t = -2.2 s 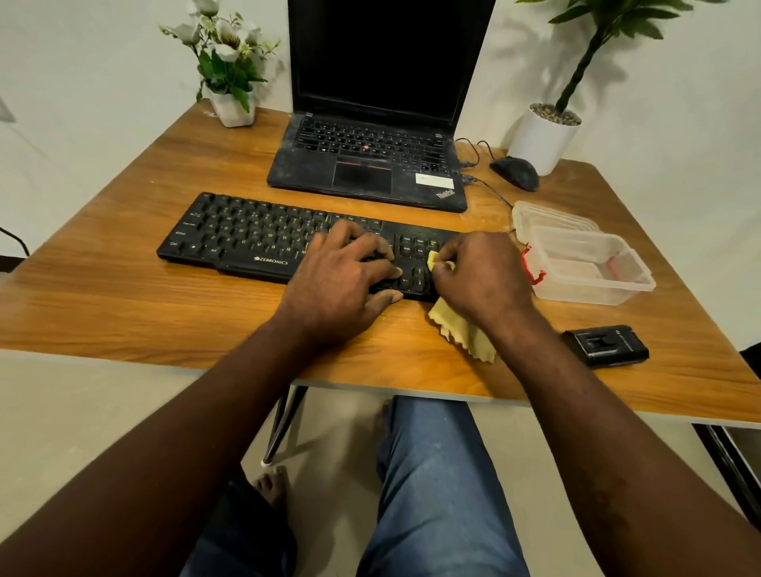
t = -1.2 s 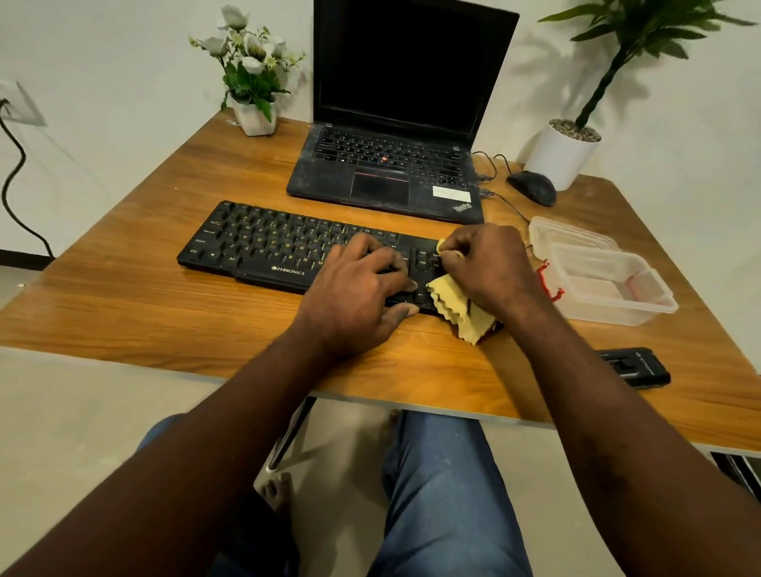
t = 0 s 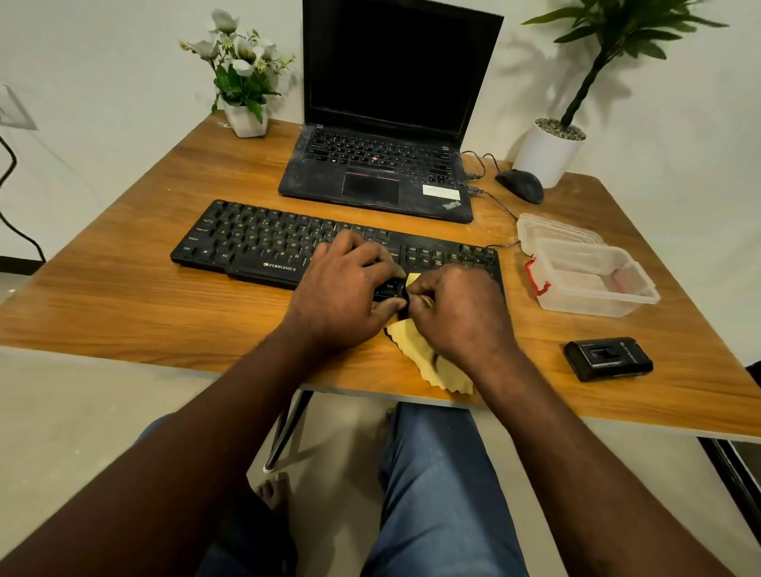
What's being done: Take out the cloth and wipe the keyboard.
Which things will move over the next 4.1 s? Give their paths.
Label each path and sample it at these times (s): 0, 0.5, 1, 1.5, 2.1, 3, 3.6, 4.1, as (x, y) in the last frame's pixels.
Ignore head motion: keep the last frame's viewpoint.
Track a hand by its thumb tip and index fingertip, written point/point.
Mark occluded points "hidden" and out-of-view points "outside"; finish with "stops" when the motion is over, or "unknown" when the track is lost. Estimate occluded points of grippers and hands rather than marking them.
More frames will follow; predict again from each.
yellow cleaning cloth: (423, 350) (462, 341) (435, 335) (461, 343) (454, 378) (450, 336) (486, 349) (476, 310)
left hand: (403, 301)/(400, 268) (412, 300)/(406, 269) (408, 301)/(401, 273) (410, 301)/(402, 272) (410, 303)/(400, 273) (428, 308)/(422, 265) (441, 309)/(423, 265) (440, 309)/(423, 267)
right hand: (410, 290)/(406, 290) (460, 274)/(458, 266) (437, 269)/(429, 272) (452, 279)/(447, 283) (459, 331)/(455, 323) (454, 281)/(448, 268) (508, 298)/(505, 280) (488, 261)/(483, 245)

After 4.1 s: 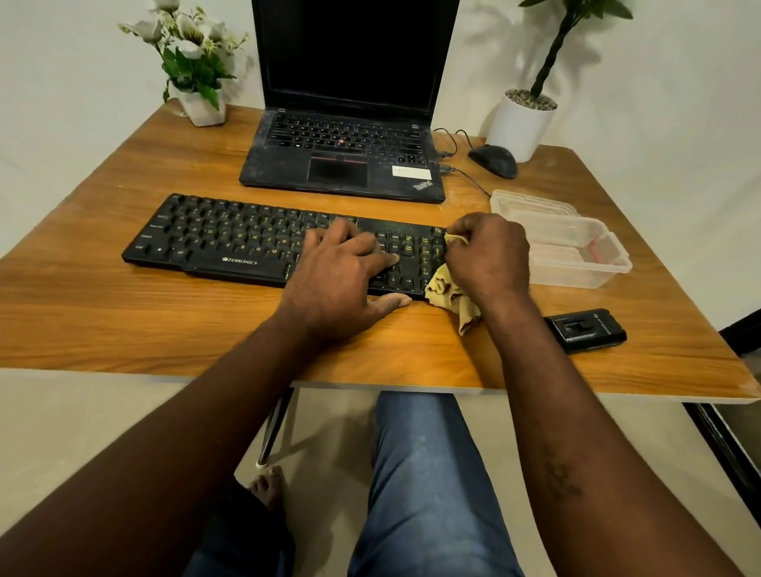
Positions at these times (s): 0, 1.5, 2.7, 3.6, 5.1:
yellow cleaning cloth: (449, 292) (436, 257) (466, 335) (376, 342) (412, 333)
left hand: (410, 293)/(393, 251) (407, 294)/(389, 254) (409, 293)/(392, 250) (289, 282)/(271, 220) (308, 289)/(301, 250)
right hand: (458, 240)/(453, 223) (399, 217)/(387, 217) (479, 296)/(472, 282) (369, 291)/(364, 280) (429, 283)/(416, 271)

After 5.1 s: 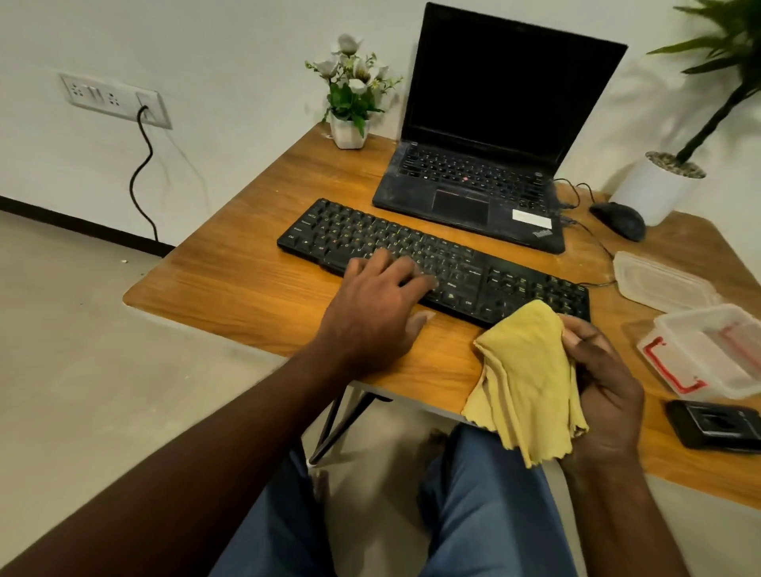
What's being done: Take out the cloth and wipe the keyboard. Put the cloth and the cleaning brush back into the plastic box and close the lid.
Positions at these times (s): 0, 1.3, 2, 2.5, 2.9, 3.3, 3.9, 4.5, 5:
yellow cleaning cloth: (527, 381) (531, 381) (635, 407) (635, 407) (635, 407) (635, 407) (638, 390) (689, 334) (709, 331)
black external keyboard: (430, 264) (432, 274) (434, 276) (445, 253) (448, 245) (440, 244) stops
left hand: (430, 313)/(429, 275) (485, 322)/(472, 291) (482, 317)/(472, 288) (484, 284)/(486, 258) (480, 275)/(484, 251) (501, 293)/(507, 274) (649, 336)/(633, 338) (718, 272)/(702, 249) (714, 271)/(749, 246)
right hand: (560, 335)/(553, 321) (570, 347)/(589, 334) (486, 350)/(487, 325) (477, 315)/(505, 280) (475, 311)/(503, 277) (526, 328)/(529, 309) (717, 389)/(742, 366) (724, 337)/(741, 349) (722, 344)/(744, 345)

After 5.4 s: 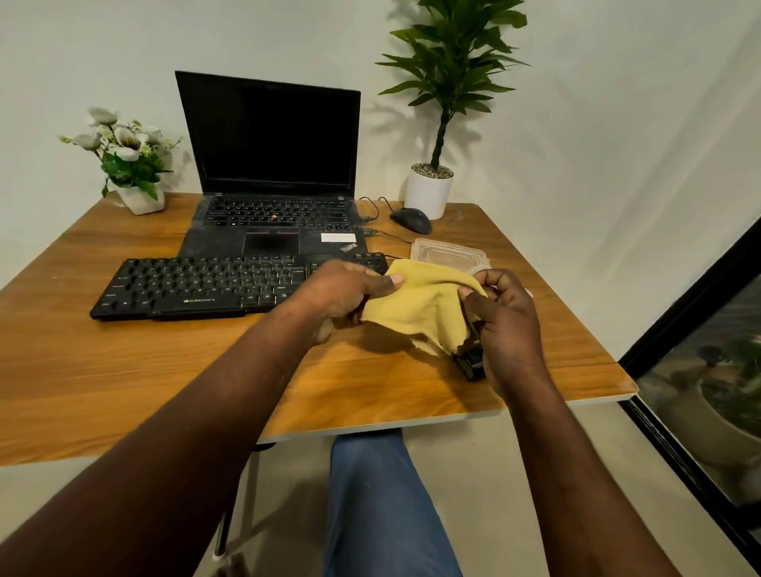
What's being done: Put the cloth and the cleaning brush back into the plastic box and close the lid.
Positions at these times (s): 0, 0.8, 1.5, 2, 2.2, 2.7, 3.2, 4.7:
yellow cleaning cloth: (424, 303) (433, 299) (425, 306) (430, 316) (445, 310) (480, 280) (490, 285) (466, 310)
left hand: (403, 286)/(388, 292) (404, 282)/(419, 265) (409, 287)/(430, 275) (431, 262)/(431, 268) (430, 272)/(436, 257) (454, 275)/(450, 246) (475, 285)/(467, 278) (448, 288)/(441, 264)
right hand: (465, 286)/(466, 279) (486, 270)/(483, 273) (443, 287)/(435, 283) (440, 301)/(448, 288) (451, 297)/(461, 301) (517, 259)/(509, 264) (504, 278)/(513, 252) (484, 291)/(495, 283)

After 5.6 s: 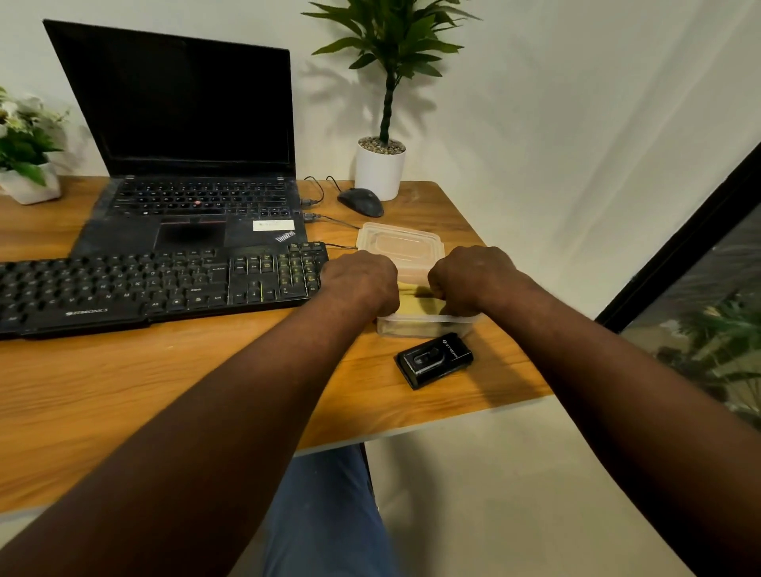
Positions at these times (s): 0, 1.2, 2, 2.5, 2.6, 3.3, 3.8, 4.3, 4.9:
yellow cleaning cloth: (416, 303) (416, 284) stops
black rectangular cleaning brush: (434, 359) (437, 359) (421, 288) (423, 292) (425, 295) (425, 292) (427, 292) (409, 277) (409, 277)
left hand: (382, 303)/(384, 291) (435, 375)/(418, 325) (414, 286)/(411, 271) (413, 298)/(406, 276) (414, 302)/(409, 279) (414, 304)/(417, 271) (416, 295)/(410, 278) (374, 225)/(373, 218) (357, 229)/(357, 235)
right hand: (442, 305)/(440, 288) (442, 373)/(459, 322) (430, 283)/(439, 281) (430, 280)/(436, 280) (430, 284)/(437, 282) (432, 301)/(430, 277) (441, 298)/(430, 290) (459, 223)/(460, 235) (457, 241)/(459, 229)

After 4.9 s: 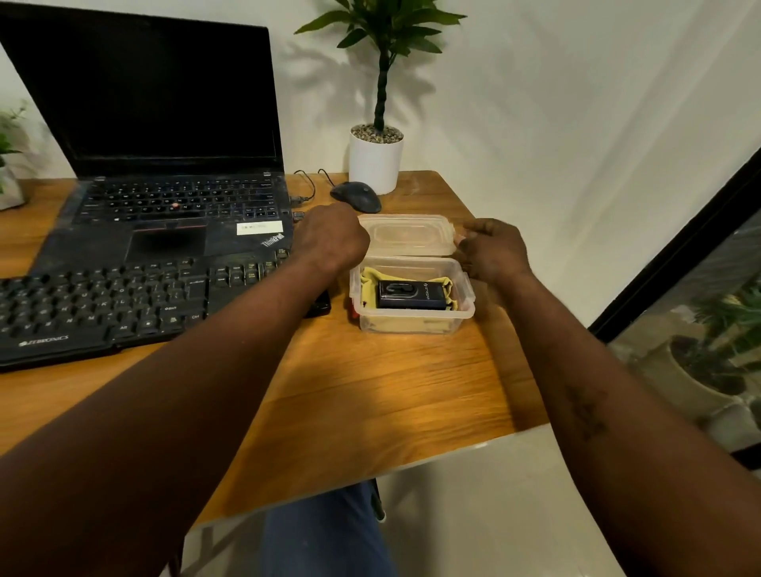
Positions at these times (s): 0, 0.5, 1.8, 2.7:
clear plastic box with red latches: (411, 295) (411, 295) (411, 319) (400, 301)
clear plastic lid: (405, 234) (416, 258) (411, 289) (403, 270)
left hand: (350, 231)/(350, 237) (346, 250)/(363, 234) (369, 285)/(351, 261) (384, 300)/(354, 253)
right hand: (461, 240)/(462, 225) (473, 268)/(473, 253) (485, 285)/(476, 270) (447, 274)/(480, 250)

